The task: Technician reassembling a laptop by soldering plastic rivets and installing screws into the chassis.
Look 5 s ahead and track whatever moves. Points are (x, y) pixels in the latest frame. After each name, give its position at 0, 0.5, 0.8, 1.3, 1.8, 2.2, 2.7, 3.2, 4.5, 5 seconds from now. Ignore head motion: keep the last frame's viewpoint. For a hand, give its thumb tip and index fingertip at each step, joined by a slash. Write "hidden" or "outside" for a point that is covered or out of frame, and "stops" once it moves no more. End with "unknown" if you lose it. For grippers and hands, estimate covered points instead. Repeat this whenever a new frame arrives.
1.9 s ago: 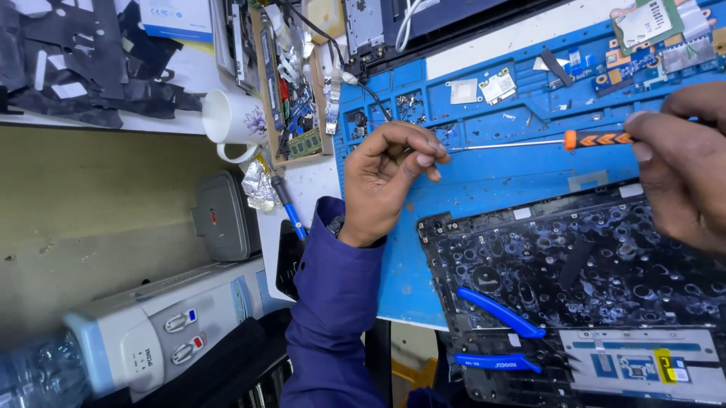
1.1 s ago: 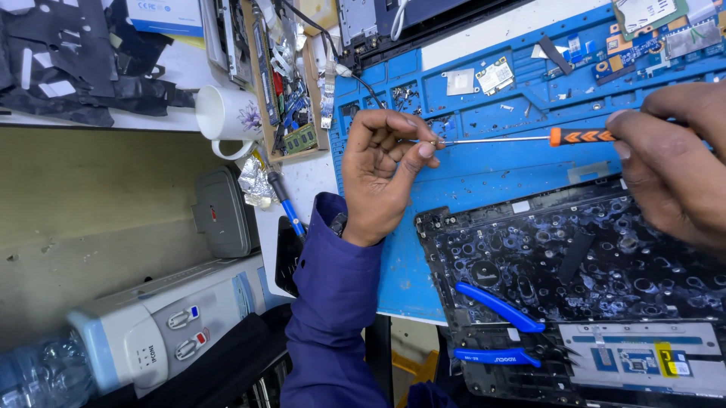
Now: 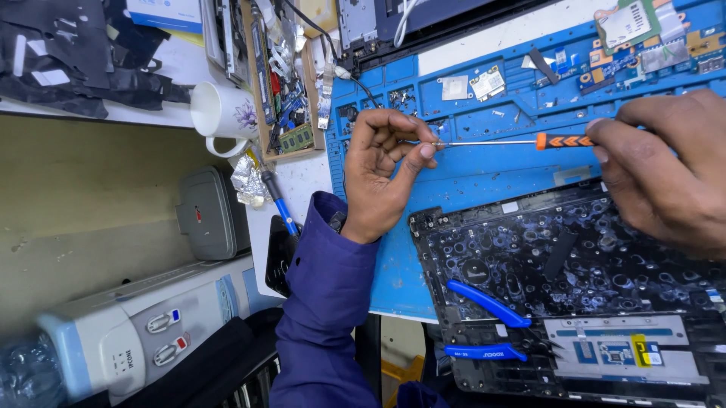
orange and black screwdriver: (540, 142) (541, 138) (549, 131) (551, 132) (555, 131) (557, 133) (554, 138) (553, 145) (558, 151) (557, 150)
left hand: (425, 149)/(410, 128) (425, 141)/(414, 128) (428, 140)/(414, 131) (426, 147)/(414, 138) (429, 148)/(415, 141) (432, 149)/(413, 145) (434, 150)/(418, 150) (435, 153)/(422, 139) (437, 161)/(417, 162) (434, 160)/(415, 165)
right hand: (606, 158)/(592, 125) (602, 149)/(592, 119) (602, 145)/(605, 123) (598, 149)/(605, 122) (598, 145)/(613, 122) (601, 150)/(619, 125) (595, 150)/(604, 135) (603, 150)/(591, 137) (586, 166)/(596, 141) (585, 171)/(591, 135)

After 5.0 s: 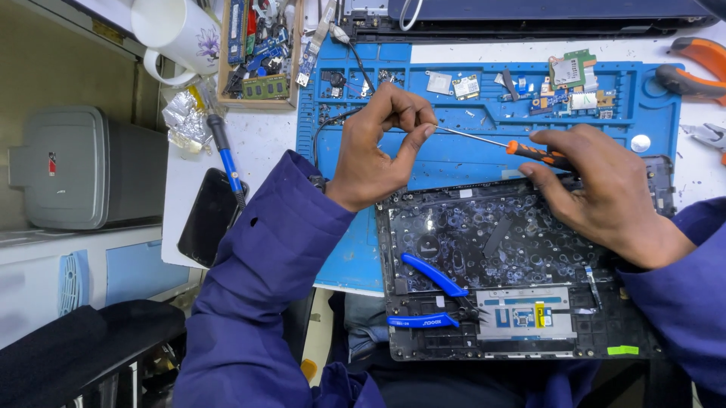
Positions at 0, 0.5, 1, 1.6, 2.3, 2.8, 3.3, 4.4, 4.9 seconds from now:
left hand: (429, 128)/(416, 127) (428, 128)/(413, 130) (427, 126)/(412, 130) (426, 127)/(408, 135) (425, 128)/(408, 138) (426, 130)/(407, 142) (426, 130)/(409, 142) (428, 136)/(414, 145) (428, 136)/(416, 144)
right hand: (528, 166)/(538, 139) (528, 162)/(536, 138) (529, 164)/(542, 139) (534, 162)/(548, 141) (533, 159)/(544, 147) (531, 161)/(549, 150) (530, 164)/(546, 149) (536, 162)/(528, 154) (529, 166)/(539, 157)

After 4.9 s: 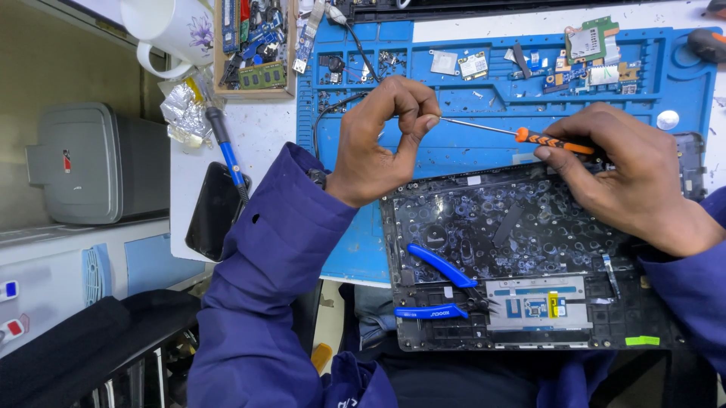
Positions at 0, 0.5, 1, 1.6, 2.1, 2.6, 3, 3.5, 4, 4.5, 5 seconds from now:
orange and black screwdriver: (521, 135) (526, 135) (528, 130) (527, 132) (529, 133) (526, 138) (528, 142) (530, 139) (528, 144) (532, 144) (538, 149)
left hand: (431, 120)/(418, 129) (433, 121)/(424, 132) (439, 126)/(431, 121) (436, 125)/(427, 123) (436, 125)/(419, 131) (435, 126)/(420, 129) (438, 126)/(421, 129) (439, 126)/(426, 129) (450, 143)/(434, 130) (447, 141)/(431, 135) (449, 146)/(436, 136)
right hand: (543, 149)/(553, 139) (553, 144)/(547, 133) (549, 138)/(555, 128) (553, 141)/(548, 127) (552, 139)/(551, 125) (547, 145)/(545, 132) (542, 152)/(542, 138) (549, 143)/(544, 137) (549, 142)/(539, 134) (550, 145)/(543, 127) (551, 151)/(555, 144)

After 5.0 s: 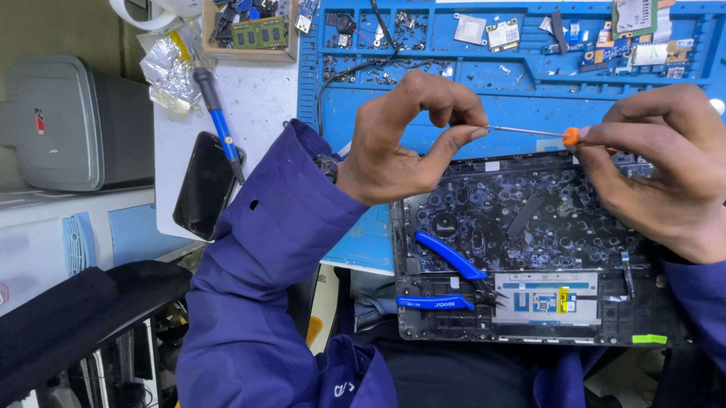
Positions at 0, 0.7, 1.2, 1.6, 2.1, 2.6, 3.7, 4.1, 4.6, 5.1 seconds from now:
orange and black screwdriver: (568, 136) (567, 138) (569, 136) (567, 123) (591, 99) (665, 57) hidden hidden hidden hidden
silver metal tweezers: (347, 148) (347, 148) (347, 148) (347, 148) (347, 148) (347, 148) (347, 148) (365, 132) (455, 277) (498, 339)
left hand: (474, 130)/(463, 118) (481, 138)/(464, 122) (482, 141)/(462, 119) (476, 131)/(466, 118) (464, 143)/(480, 148) (385, 327)/(380, 337) (456, 406)/(470, 387) (355, 147)/(349, 144) (431, 301)/(436, 285) (476, 345)/(502, 334)
right hand: (582, 140)/(590, 132) (575, 142)/(588, 133) (580, 140)/(589, 126) (583, 127)/(580, 117) (613, 97)/(604, 90) (706, 70)/(698, 46) outside outside (565, 357)/(584, 356) (567, 347)/(588, 346)

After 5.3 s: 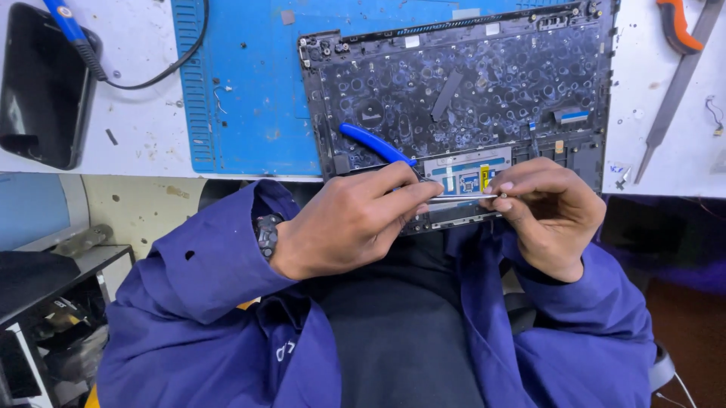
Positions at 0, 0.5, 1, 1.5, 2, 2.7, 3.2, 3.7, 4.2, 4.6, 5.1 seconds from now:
silver metal tweezers: (437, 199) (433, 197) (431, 203) (430, 206) (429, 206) (428, 207) (428, 207) (358, 206) (265, 242) (251, 249) (289, 255)
blue soldering iron: (59, 11) (59, 11) (59, 11) (59, 11) (59, 11) (59, 11) (59, 11) (59, 11) (59, 11) outside outside
tiny brass screw insert: (498, 196) (508, 197) (493, 196) (488, 204) hidden hidden (488, 207) (406, 212) hidden hidden hidden
left hand: (415, 207)/(440, 189) (413, 205)/(436, 185) (413, 211)/(433, 197) (414, 213)/(433, 199) (414, 213)/(432, 201) (413, 214)/(430, 201) (415, 213)/(426, 203) (336, 219)/(343, 201) (243, 249)/(246, 240) (227, 257)/(241, 245) (269, 258)/(276, 253)
right hand: (496, 200)/(509, 189) (499, 200)/(525, 193) (486, 204)/(505, 193) (477, 208)/(495, 195) (471, 211)/(490, 198) (472, 211)/(485, 197) (474, 219)/(492, 191) (553, 207)/(545, 176) (110, 7)/(15, 1) outside outside

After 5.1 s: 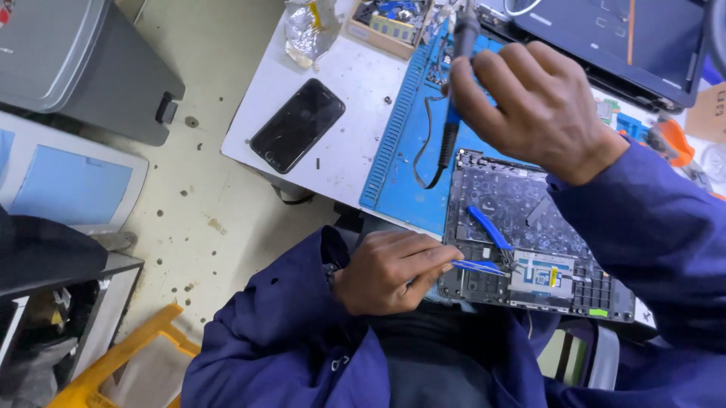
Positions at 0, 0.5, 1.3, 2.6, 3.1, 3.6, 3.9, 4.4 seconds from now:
silver metal tweezers: (459, 264) (474, 222) (465, 155) (459, 153) stops
blue soldering iron: (459, 77) (652, 168) (603, 147) (593, 145) (583, 149) stops
tiny brass screw insert: hidden hidden (498, 157) (485, 153) stops
left hand: (449, 261)/(460, 257) (458, 224)/(467, 217) (458, 156)/(467, 149) (440, 154)/(452, 147) (445, 148)/(443, 153) (432, 152)/(441, 154) (438, 150)/(440, 154) (439, 148)/(436, 159)
right hand: (447, 76)/(459, 71) (635, 165)/(652, 152) (622, 148)/(605, 140) (567, 159)/(576, 146) (558, 160)/(570, 147) stops

